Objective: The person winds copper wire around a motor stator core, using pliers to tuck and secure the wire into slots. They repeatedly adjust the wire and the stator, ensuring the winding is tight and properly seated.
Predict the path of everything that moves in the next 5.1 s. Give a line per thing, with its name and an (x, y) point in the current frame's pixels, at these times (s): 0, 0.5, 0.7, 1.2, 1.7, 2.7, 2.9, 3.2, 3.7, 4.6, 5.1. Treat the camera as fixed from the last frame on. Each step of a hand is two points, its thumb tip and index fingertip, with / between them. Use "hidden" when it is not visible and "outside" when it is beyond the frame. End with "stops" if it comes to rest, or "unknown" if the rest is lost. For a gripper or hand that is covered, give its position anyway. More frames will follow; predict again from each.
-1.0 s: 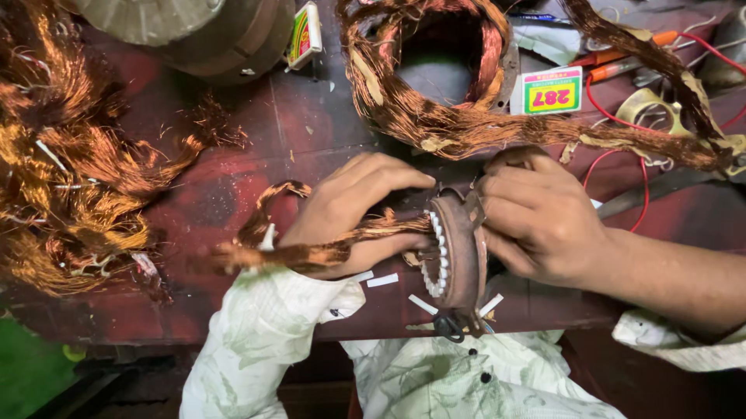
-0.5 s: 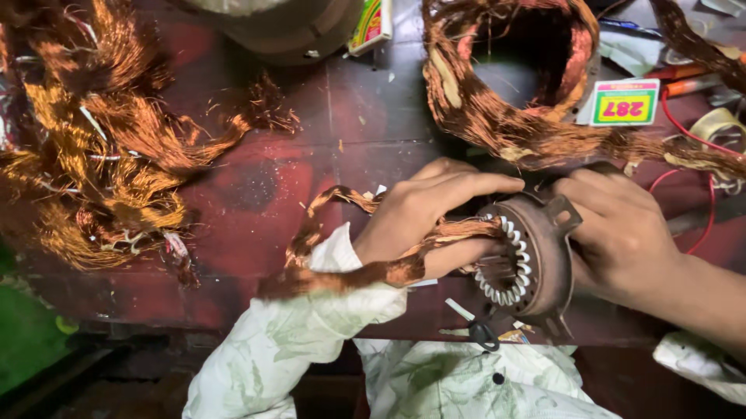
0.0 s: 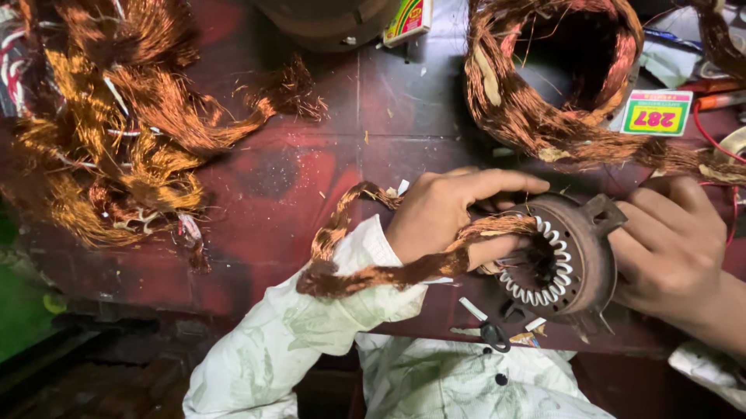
round metal motor stator with white slot liners: (557, 258) (554, 255) (556, 253) (572, 236) (583, 236) (570, 224) (574, 219) (563, 228) (574, 226) (543, 242) (511, 244)
looped copper wire coil: (379, 275) (379, 275) (381, 274) (382, 217) (398, 217) (397, 233) (395, 239) (391, 237) (398, 281) (394, 311) (374, 281)
left hand: (513, 243)/(542, 181) (519, 240)/(532, 184) (512, 236)/(525, 179) (533, 225)/(517, 178) (531, 235)/(534, 180) (520, 227)/(527, 179) (523, 223)/(524, 173) (517, 228)/(522, 173) (523, 228)/(531, 164) (523, 232)/(526, 160) (519, 242)/(542, 174)
right hand: (580, 250)/(595, 215) (582, 243)/(605, 227) (603, 245)/(614, 223) (662, 252)/(622, 230) (621, 269)/(614, 233) (581, 246)/(592, 206) (571, 219)/(597, 176) (594, 236)/(604, 201) (606, 240)/(595, 204) (568, 235)/(568, 212) (560, 266)/(564, 233)

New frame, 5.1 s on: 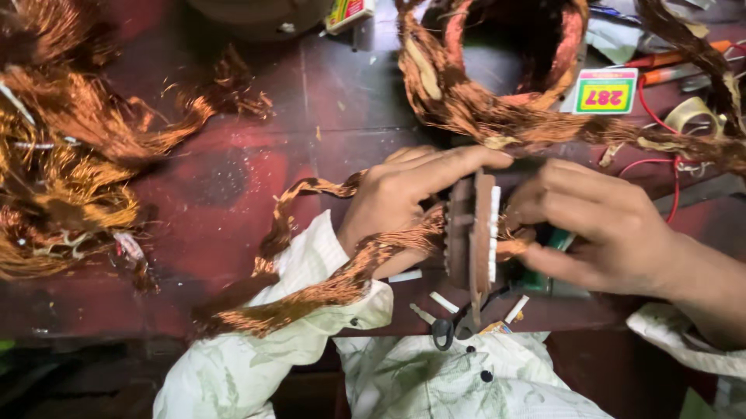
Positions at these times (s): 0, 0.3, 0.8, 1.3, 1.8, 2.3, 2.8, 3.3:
looped copper wire coil: (336, 285) (344, 290) (339, 280) (353, 299) (348, 291) (362, 319) (350, 287) (351, 282)
left hand: (478, 233)/(494, 162) (486, 236)/(507, 158) (481, 233)/(503, 153) (493, 241)/(501, 155) (485, 246)/(505, 150) (468, 204)/(496, 158) (478, 228)/(491, 142) (441, 196)/(434, 172)
right hand: (523, 253)/(524, 220) (518, 253)/(528, 230) (512, 247)/(514, 212) (509, 240)/(505, 218) (522, 246)/(514, 209) (498, 253)/(502, 237) (525, 230)/(523, 200) (538, 206)/(535, 183)

